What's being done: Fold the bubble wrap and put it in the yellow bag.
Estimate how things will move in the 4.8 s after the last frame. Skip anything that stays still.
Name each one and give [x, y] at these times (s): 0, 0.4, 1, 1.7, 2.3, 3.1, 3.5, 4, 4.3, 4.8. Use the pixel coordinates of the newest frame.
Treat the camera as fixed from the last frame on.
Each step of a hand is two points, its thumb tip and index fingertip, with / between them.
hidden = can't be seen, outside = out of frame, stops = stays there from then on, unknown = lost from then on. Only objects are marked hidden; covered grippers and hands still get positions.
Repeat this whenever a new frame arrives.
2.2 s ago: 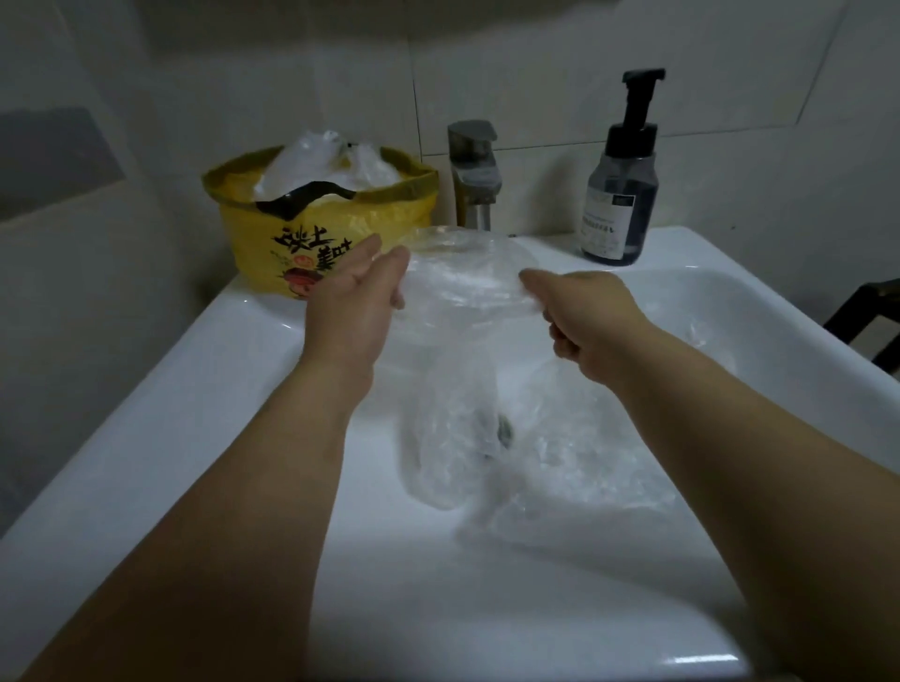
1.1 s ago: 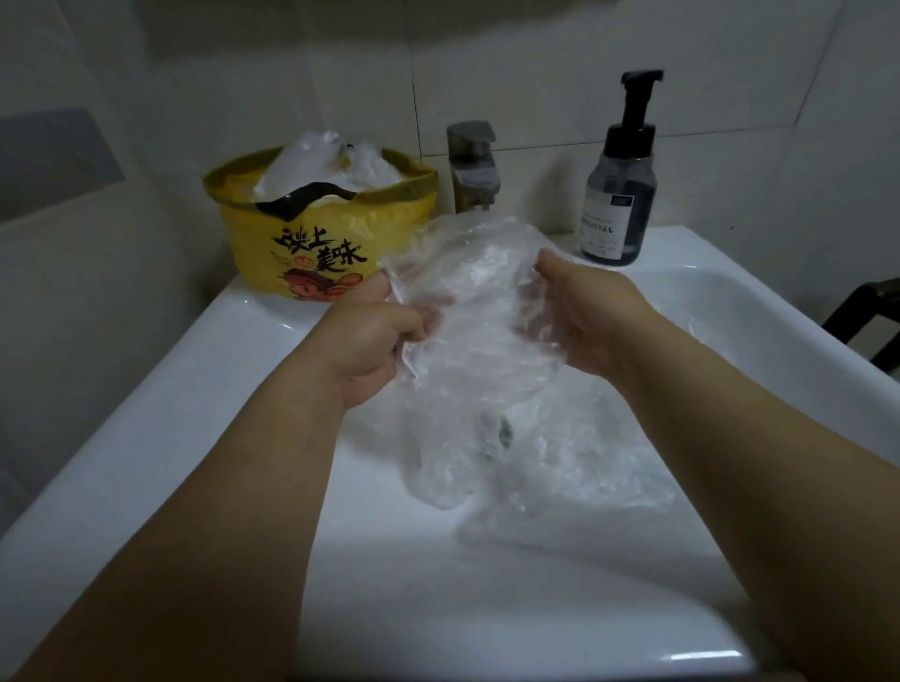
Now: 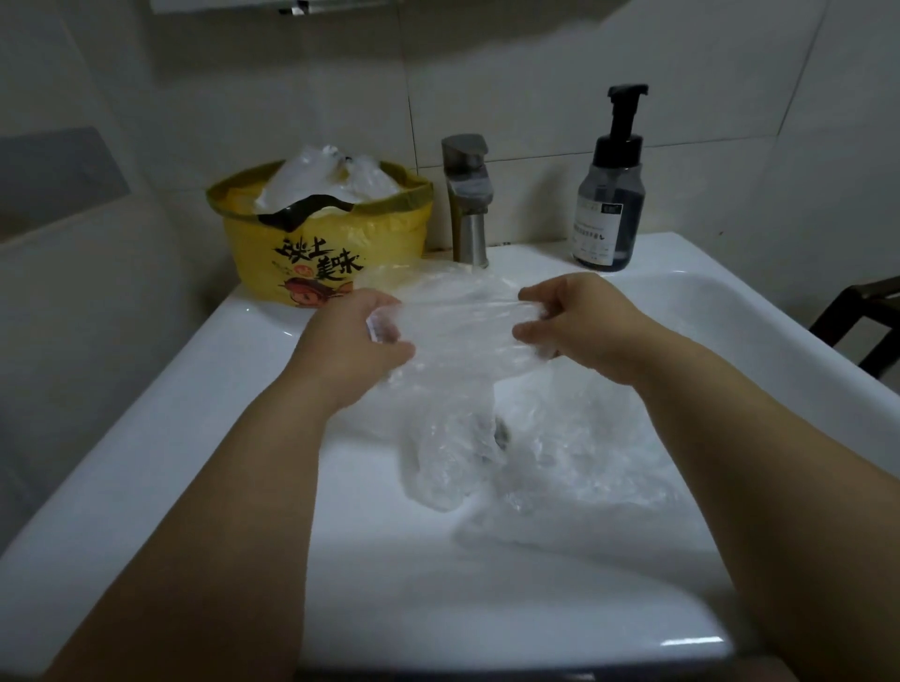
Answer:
clear bubble wrap piece: [457, 323] [463, 287] [469, 275] [379, 239] [379, 292] [449, 315] [469, 312] [446, 309] [468, 304] [473, 314]
left hand: [415, 336]/[407, 301] [398, 279]/[405, 271] [403, 303]/[410, 289] [435, 247]/[445, 249] [343, 243]/[364, 241] [439, 356]/[461, 317] [464, 356]/[487, 305] [421, 275]/[443, 278] [436, 313]/[453, 297] [430, 314]/[439, 304]
right hand: [508, 324]/[511, 291] [532, 250]/[523, 252] [509, 282]/[517, 254] [456, 323]/[449, 334] [454, 352]/[455, 362] [431, 337]/[438, 332] [456, 313]/[462, 301] [441, 326]/[443, 317] [481, 307]/[468, 295] [509, 302]/[505, 294]

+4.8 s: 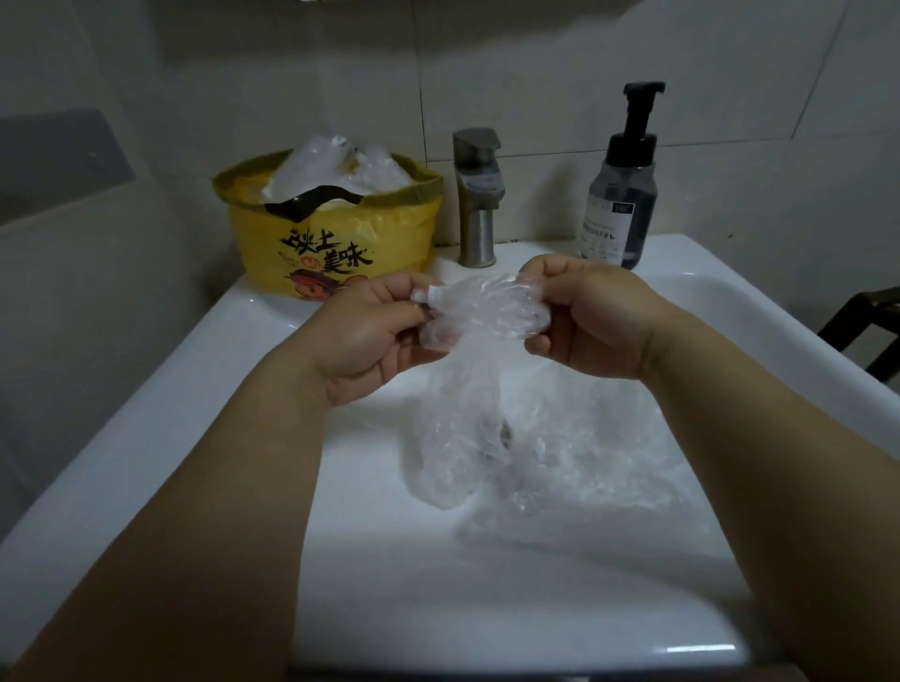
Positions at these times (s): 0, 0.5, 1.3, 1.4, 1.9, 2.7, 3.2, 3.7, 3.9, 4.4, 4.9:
clear bubble wrap piece: [482, 311] [468, 319] [463, 299] [464, 299] [418, 276] [459, 296] [470, 296] [457, 305] [449, 276] [411, 286] [408, 299]
left hand: [439, 310]/[449, 300] [460, 320]/[453, 314] [449, 294]/[445, 301] [437, 285]/[443, 286] [489, 275]/[518, 294] [434, 296]/[441, 297] [436, 303]/[451, 281] [448, 307]/[450, 288] [440, 271]/[437, 259] [412, 230]/[465, 252] [369, 238]/[416, 280]
right hand: [519, 300]/[516, 291] [465, 313]/[462, 302] [482, 291]/[491, 303] [488, 287]/[488, 307] [452, 311]/[446, 333] [485, 299]/[471, 307] [510, 302]/[499, 292] [492, 316]/[481, 310] [484, 295]/[479, 321] [435, 306]/[435, 335] [443, 319]/[443, 346]

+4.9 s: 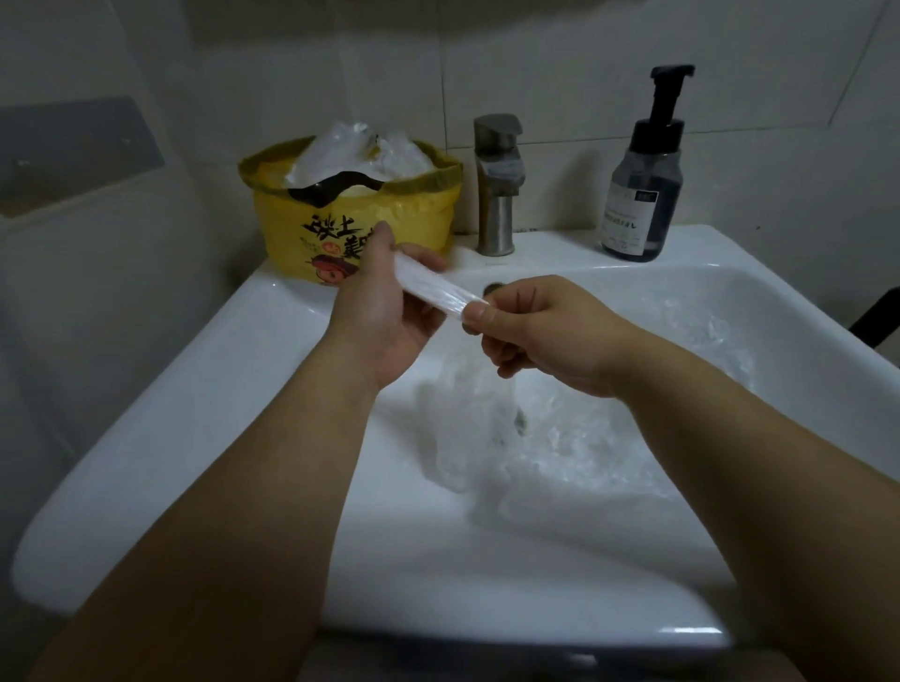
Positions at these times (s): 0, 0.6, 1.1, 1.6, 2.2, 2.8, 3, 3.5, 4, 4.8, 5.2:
clear bubble wrap piece: [426, 284] [368, 182] [266, 144] hidden hidden hidden hidden hidden hidden hidden hidden
clear bubble wrap piece: [471, 419] [471, 419] [471, 419] [471, 419] [471, 419] [471, 419] [471, 419] [471, 419] [476, 409] [457, 287] [480, 298]
yellow printed bag: [353, 214] [353, 214] [353, 214] [353, 214] [347, 212] [342, 207] [339, 211] [327, 209] [344, 214] stops
left hand: [388, 224]/[434, 266] [327, 176]/[338, 181] [234, 124]/[240, 128] [300, 181]/[291, 208] [273, 179]/[273, 188] [270, 118]/[248, 85] [257, 120]/[259, 134] [284, 170]/[281, 151] [397, 301]/[400, 300] [413, 285]/[428, 289] [409, 292]/[411, 308]
right hand: [460, 305]/[460, 331] [403, 175]/[417, 199] [340, 103]/[347, 98] [290, 182]/[313, 177] [323, 168]/[332, 178] [336, 170]/[347, 178] [328, 173]/[334, 147] [344, 177]/[355, 136] [486, 370]/[490, 346] [496, 257]/[479, 252] [510, 253]/[501, 263]

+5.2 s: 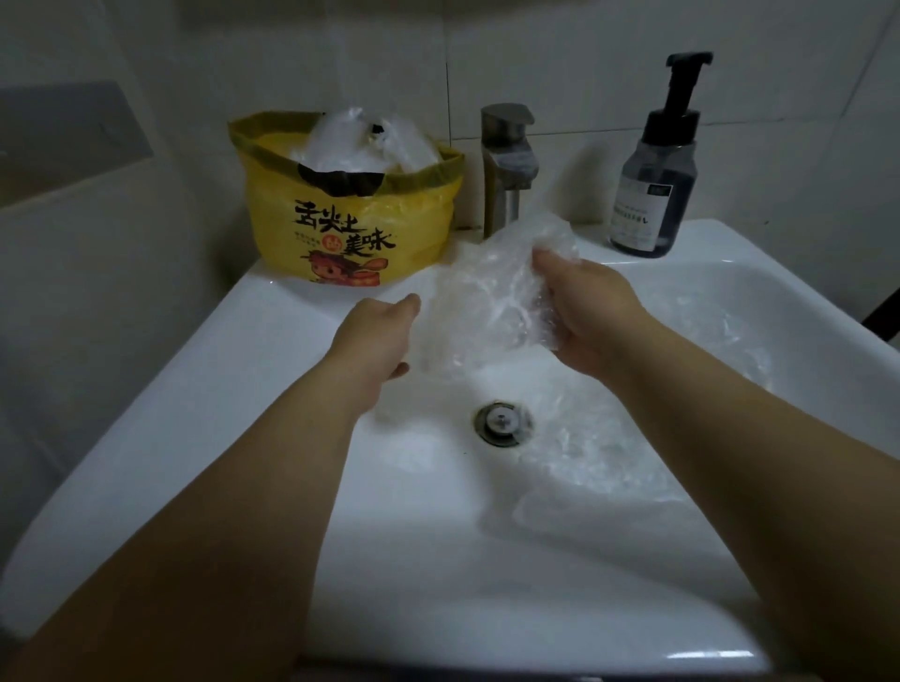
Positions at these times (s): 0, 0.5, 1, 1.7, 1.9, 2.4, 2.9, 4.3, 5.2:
clear bubble wrap piece: [492, 295] [476, 300] [479, 359] [490, 365] [499, 367] [457, 303] [469, 329] [468, 310] [398, 286]
left hand: [417, 290]/[417, 306] [457, 301]/[453, 309] [445, 275]/[431, 274] [440, 376]/[462, 376] [461, 361]/[478, 341] [390, 259]/[416, 270] [406, 285]/[402, 266] [439, 310]/[434, 309] [389, 247]/[381, 246]
right hand: [523, 249]/[514, 260] [464, 304]/[466, 269] [501, 257]/[512, 292] [501, 276]/[497, 288] [505, 266]/[505, 282] [499, 286]/[495, 300] [564, 266]/[566, 236] [538, 270]/[536, 287] [463, 360]/[469, 373]

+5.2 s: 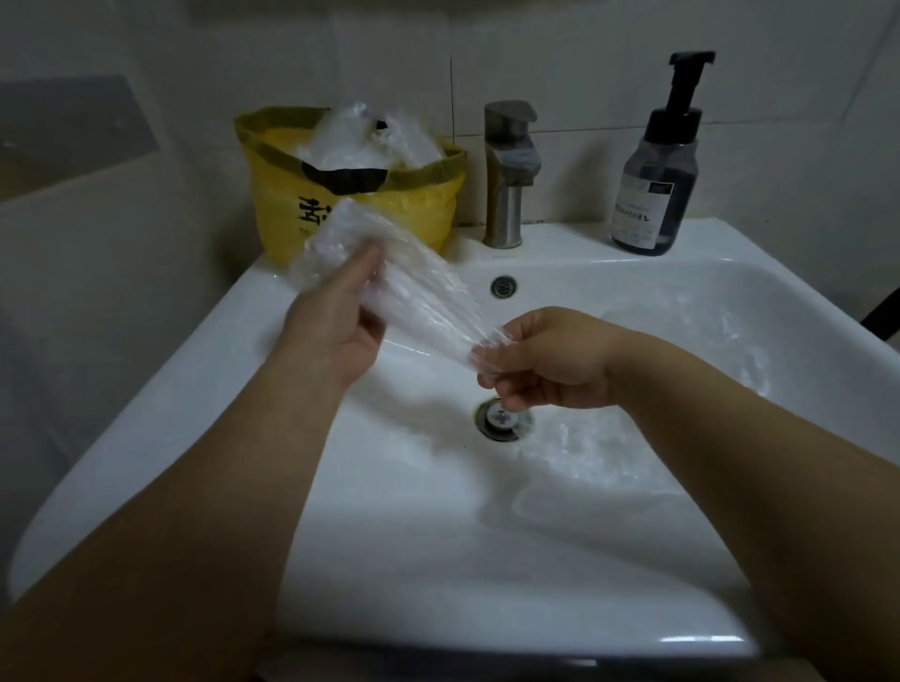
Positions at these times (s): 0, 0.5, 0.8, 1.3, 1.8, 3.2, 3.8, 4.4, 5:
clear bubble wrap piece: [401, 281] [393, 272] [427, 307] [461, 307] [478, 340] [474, 307] [457, 292] [434, 278] [452, 261]
left hand: [392, 242]/[384, 241] [406, 266]/[410, 266] [438, 300]/[448, 304] [460, 367]/[497, 312] [482, 300]/[500, 303] [431, 305]/[450, 295] [449, 290]/[435, 239] [471, 266]/[510, 288] [438, 244]/[442, 236]
right hand: [464, 354]/[470, 368] [482, 279]/[462, 284] [445, 345]/[423, 285] [469, 291]/[491, 308] [473, 314]/[484, 317] [503, 259]/[484, 294] [487, 305]/[479, 320] [449, 313]/[456, 334] [487, 269]/[479, 276]

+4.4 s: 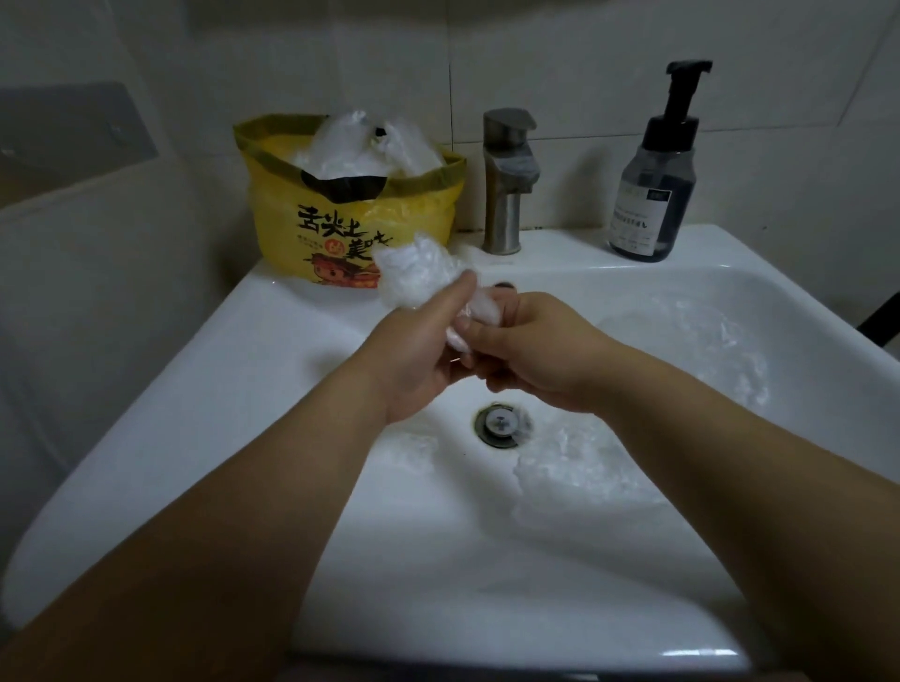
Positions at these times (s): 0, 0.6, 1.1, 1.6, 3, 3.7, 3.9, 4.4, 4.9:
clear bubble wrap piece: [433, 284] [451, 268] [474, 306] [477, 318] [482, 301] [411, 268] [411, 284] [428, 314] [349, 177]
left hand: [470, 272]/[509, 294] [437, 251]/[441, 243] [440, 308]/[454, 290] [457, 296]/[452, 306] [448, 303]/[451, 292] [465, 267]/[505, 301] [413, 236]/[451, 265] [385, 218]/[390, 289] [304, 170]/[310, 165]
right hand: [449, 320]/[456, 341] [486, 276]/[478, 282] [515, 293]/[517, 288] [498, 300]/[503, 312] [505, 303]/[504, 289] [446, 318]/[452, 343] [439, 321]/[446, 340] [463, 332]/[467, 349] [402, 173]/[417, 208]

